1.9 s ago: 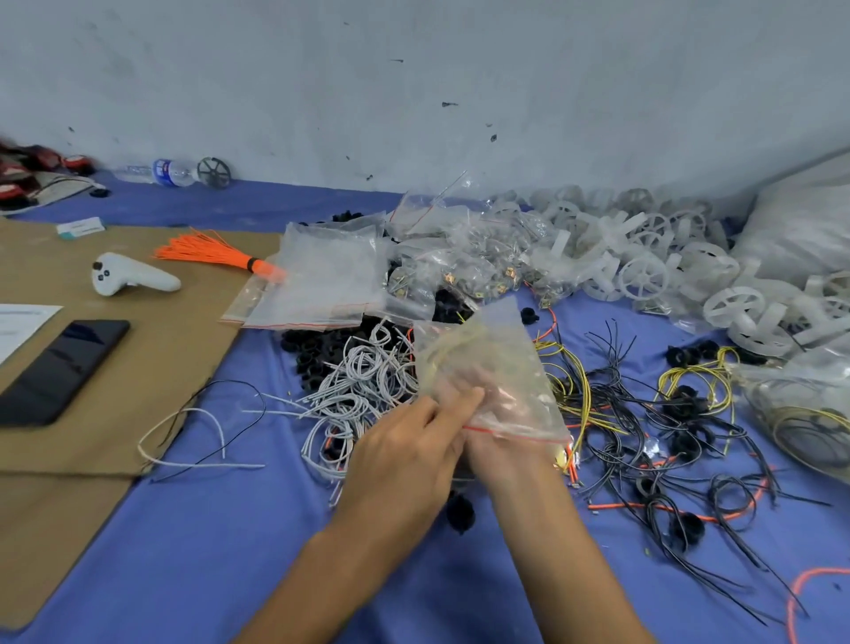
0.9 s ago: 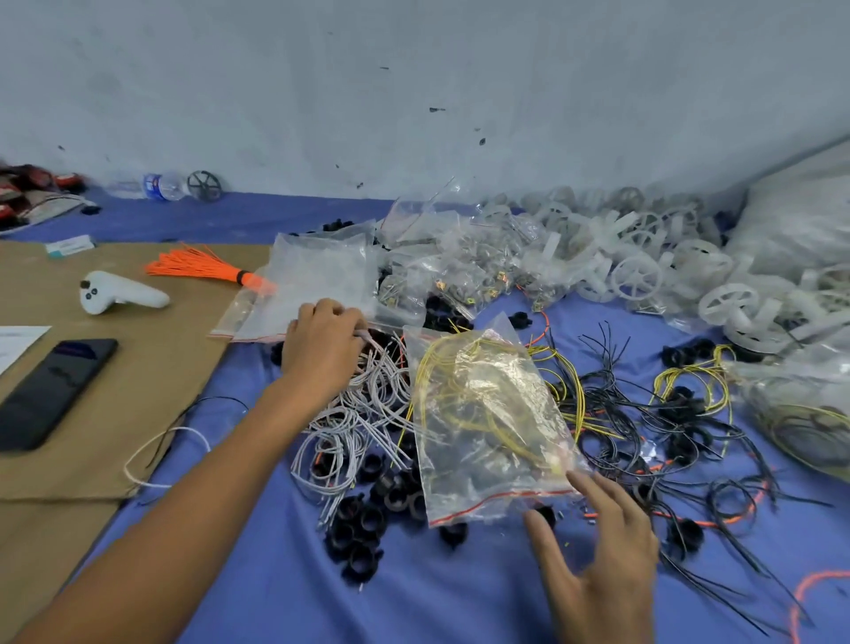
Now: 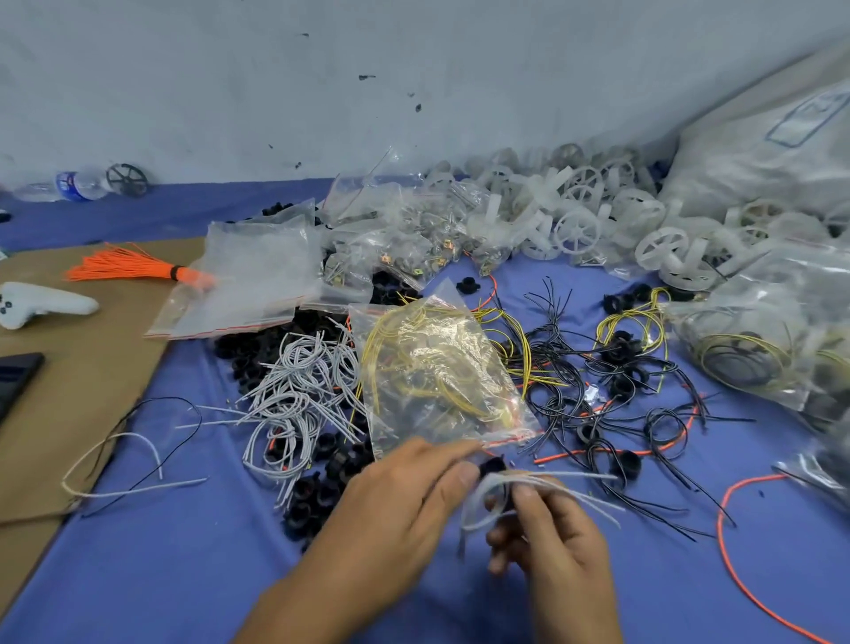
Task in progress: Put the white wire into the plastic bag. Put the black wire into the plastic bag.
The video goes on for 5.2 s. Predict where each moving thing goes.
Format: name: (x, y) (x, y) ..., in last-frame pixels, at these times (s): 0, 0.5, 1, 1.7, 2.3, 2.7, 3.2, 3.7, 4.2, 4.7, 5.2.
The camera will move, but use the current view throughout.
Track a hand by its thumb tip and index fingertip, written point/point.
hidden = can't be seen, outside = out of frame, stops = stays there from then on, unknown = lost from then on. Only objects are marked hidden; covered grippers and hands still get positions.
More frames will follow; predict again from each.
clear zip bag with red seal: (438, 378) (445, 374) (430, 352) (445, 364) (445, 357) (447, 360) (440, 345) (438, 338) (496, 338) (496, 337) (483, 320)
coiled yellow wire: (425, 359) (428, 360) (404, 341) (433, 359) (432, 350) (434, 356) (423, 339) (404, 338) (495, 356) (490, 352) (481, 337)
coiled white wire: (511, 494) (458, 489) (427, 362) hidden hidden hidden hidden hidden hidden hidden hidden
coiled black wire: hidden hidden hidden (586, 416) (661, 362) (629, 396) (443, 350) hidden hidden hidden hidden
white plastic wheel accessory: hidden hidden hidden hidden hidden hidden hidden hidden hidden (657, 230) (604, 206)
left hand: (476, 475)/(486, 429) (448, 453)/(455, 438) (440, 425)/(453, 396) (447, 403)/(452, 386) (455, 398)/(462, 379) (458, 400)/(465, 381) (466, 390)/(478, 365) (445, 359)/(445, 353) (479, 286)/(482, 283) (456, 283)/(467, 272) (439, 266)/(450, 265)
right hand: (507, 486)/(490, 484) (462, 459)/(462, 457) (441, 346)/(420, 341) (561, 429)/(553, 410) (694, 354)/(682, 350) (637, 383)/(617, 368) (482, 370)/(448, 367) (433, 383)/(404, 376) (607, 321)/(592, 308) (633, 272)/(648, 242) (634, 182)/(662, 138)

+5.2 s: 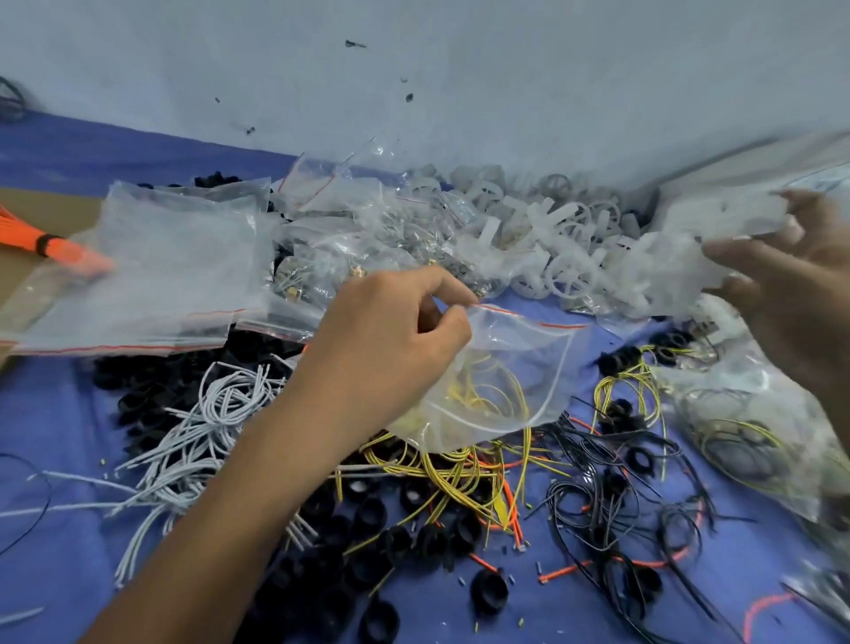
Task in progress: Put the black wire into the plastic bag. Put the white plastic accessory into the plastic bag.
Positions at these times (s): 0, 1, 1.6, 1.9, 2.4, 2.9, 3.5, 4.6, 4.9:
clear zip bag with red seal: (491, 378) (487, 366) (503, 362) (482, 374) (475, 354) (476, 354) (480, 362) (434, 268) (448, 292)
coiled yellow wire: (481, 396) (475, 388) (482, 390) (495, 405) (467, 386) (463, 374) (469, 386) (414, 349) (401, 389)
white plastic wheel accessory: (677, 266) (564, 482) (788, 403) (444, 390) (431, 353) (426, 347) (434, 375) (404, 319) (407, 365)
small clear packet of metal parts: hidden hidden hidden hidden hidden (497, 275) (716, 290) (438, 310) (435, 335)
left hand: (464, 311)/(478, 311) (455, 264)/(475, 268) (468, 265)/(484, 271) (447, 252)/(463, 261) (435, 244)/(449, 250) (446, 252)/(460, 252) (448, 254)/(460, 262) (372, 253)/(365, 247) (366, 183)/(373, 161)
right hand: (713, 242)/(765, 196) (584, 409)/(575, 382) (795, 401)/(694, 360) (631, 386)/(584, 304) (508, 299)/(500, 277) (500, 291)/(501, 287) (730, 228)/(687, 250) (522, 160)/(504, 165) (614, 183)/(599, 175)

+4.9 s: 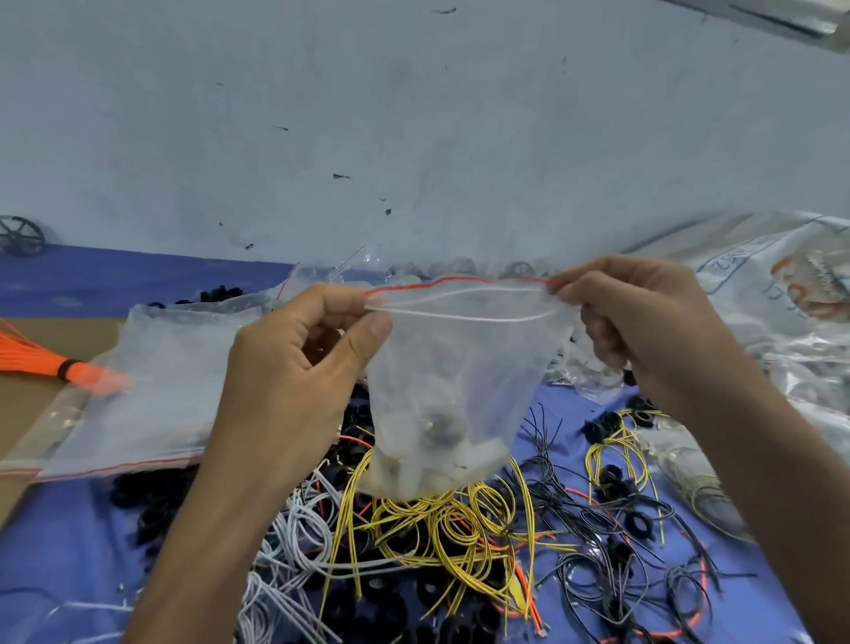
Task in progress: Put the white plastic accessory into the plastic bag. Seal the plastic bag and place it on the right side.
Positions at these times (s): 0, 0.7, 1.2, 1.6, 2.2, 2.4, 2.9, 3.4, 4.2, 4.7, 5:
clear zip bag with red seal: (449, 392) (463, 424) (460, 428) (460, 430) (454, 434) (451, 435) (444, 431) (436, 423) (436, 445) (478, 428) (638, 444)
coiled yellow wire: (418, 478) (439, 499) (433, 501) (436, 500) (434, 503) (434, 503) (426, 503) (422, 499) (443, 510) (458, 517) hidden
white plastic wheel accessory: (428, 458) (440, 486) (432, 488) (436, 487) (441, 486) (439, 485) (426, 484) (423, 482) (430, 497) (454, 491) hidden
small clear packet of metal parts: (442, 428) (460, 459) (460, 461) (457, 463) (450, 471) (448, 470) (439, 468) (426, 465) (420, 484) (468, 476) hidden
left hand: (385, 320)/(388, 304) (410, 329)/(410, 327) (406, 331)/(409, 330) (408, 332)/(404, 334) (423, 343)/(419, 330) (415, 340)/(411, 330) (412, 343)/(410, 338) (398, 333)/(393, 331) (462, 358)/(457, 350) (410, 328)/(403, 334) unknown
right hand: (563, 296)/(550, 293) (435, 314)/(429, 298) (422, 334)/(425, 335) (434, 340)/(437, 339) (437, 349)/(441, 347) (443, 343)/(445, 343) (461, 346)/(462, 339) (510, 337)/(514, 339) (472, 351)/(475, 353) (593, 347)/(600, 359) unknown

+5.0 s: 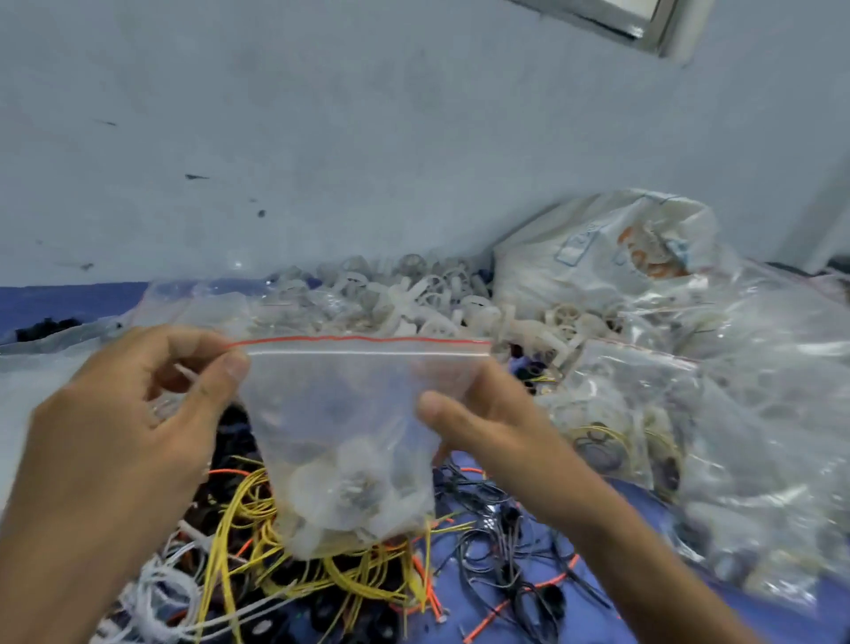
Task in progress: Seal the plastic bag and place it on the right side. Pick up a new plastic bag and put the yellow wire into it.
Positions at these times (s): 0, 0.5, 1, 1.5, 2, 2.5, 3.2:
clear zip bag with red seal: (508, 418) (670, 402) (764, 392) hidden hidden hidden hidden
clear zip bag with red seal: outside outside outside outside (52, 418) (291, 454) (254, 419)

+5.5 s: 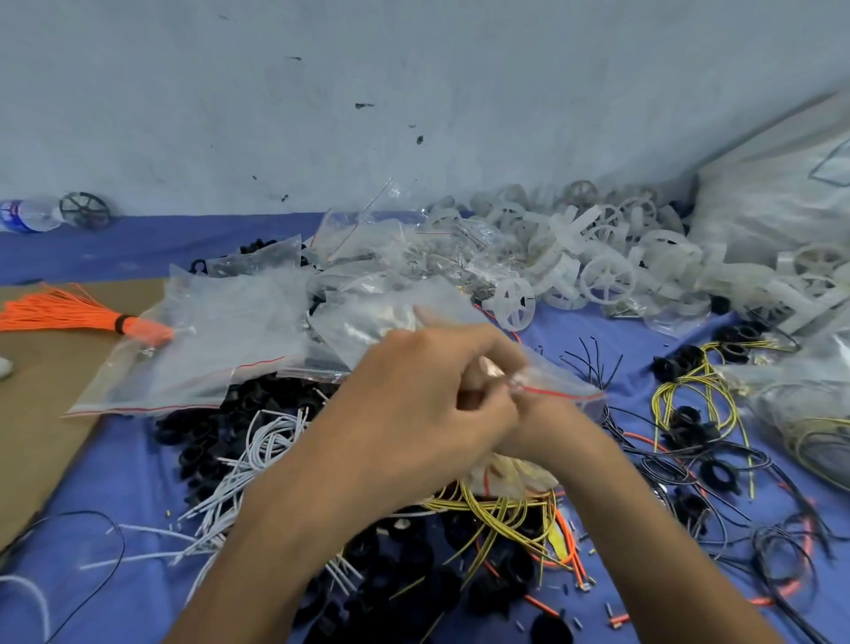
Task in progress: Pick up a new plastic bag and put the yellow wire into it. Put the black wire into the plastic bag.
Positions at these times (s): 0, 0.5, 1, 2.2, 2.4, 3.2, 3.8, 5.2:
clear zip bag with red seal: (412, 325) (496, 419) (490, 319) (475, 368) (477, 364) (440, 323) (483, 352) (495, 364)
coiled yellow wire: hidden hidden (470, 300) (488, 361) (486, 360) (476, 357) (469, 354) (481, 355)
coiled white wire: hidden hidden (342, 440) (346, 431) (347, 343) (433, 349) (479, 368) (491, 367)
left hand: (510, 385)/(531, 373) (486, 373)/(501, 343) (350, 416)/(360, 389) (367, 398)/(361, 394) (335, 318)/(331, 315) (467, 372)/(483, 339) (429, 349)/(467, 314) (449, 358)/(473, 281)

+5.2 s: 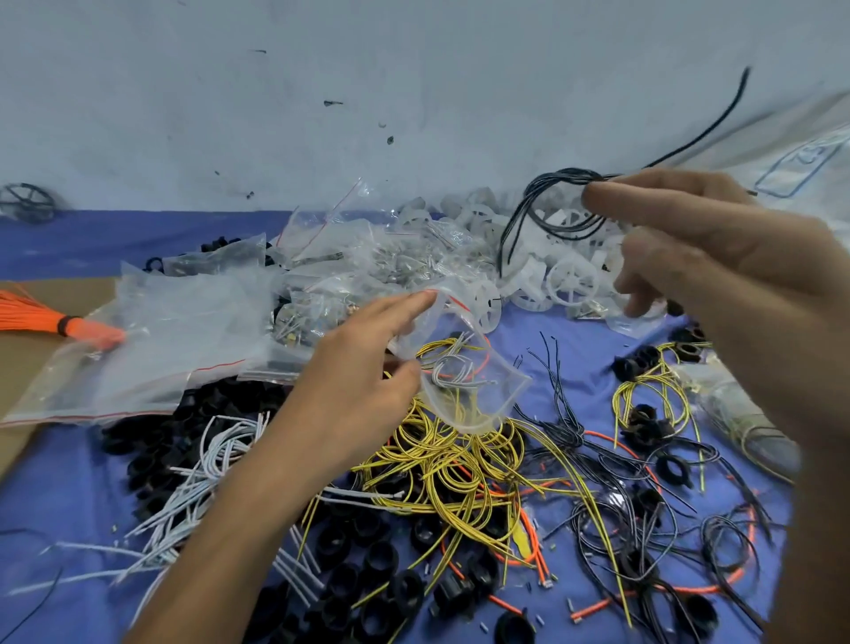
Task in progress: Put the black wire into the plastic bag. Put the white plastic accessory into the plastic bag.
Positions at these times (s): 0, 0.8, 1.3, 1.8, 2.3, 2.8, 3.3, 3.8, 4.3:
clear zip bag with red seal: (458, 365) (439, 353) (448, 359) (443, 352) (440, 346) (444, 350) (436, 345) (448, 355) (449, 352)
coiled white wire: (454, 368) (449, 371) (445, 373) (439, 374) stops
coiled black wire: (564, 206) (427, 353) (434, 357) (430, 357) (429, 357) (431, 360) (428, 354) stops
small black plastic ring: hidden hidden hidden hidden hidden (528, 432) (472, 411) hidden hidden
white plastic wheel accessory: (481, 308) (481, 308) (481, 308) (481, 308) (481, 308) (481, 308) (481, 308) (480, 303) (499, 285)
left hand: (413, 360)/(437, 282) (405, 374)/(435, 284) (395, 369)/(421, 275) (375, 344)/(409, 277) (378, 344)/(400, 267) (380, 347)/(403, 265) (390, 352)/(415, 267) (395, 347)/(415, 261) (396, 349)/(416, 260)
right hand: (628, 238)/(591, 193) (456, 400)/(442, 400) (484, 343)/(460, 320) (532, 321)/(515, 328) (520, 401)/(508, 410) (516, 437)/(510, 433) (469, 423)/(462, 388) (481, 333)/(464, 334) (503, 306)/(498, 274)

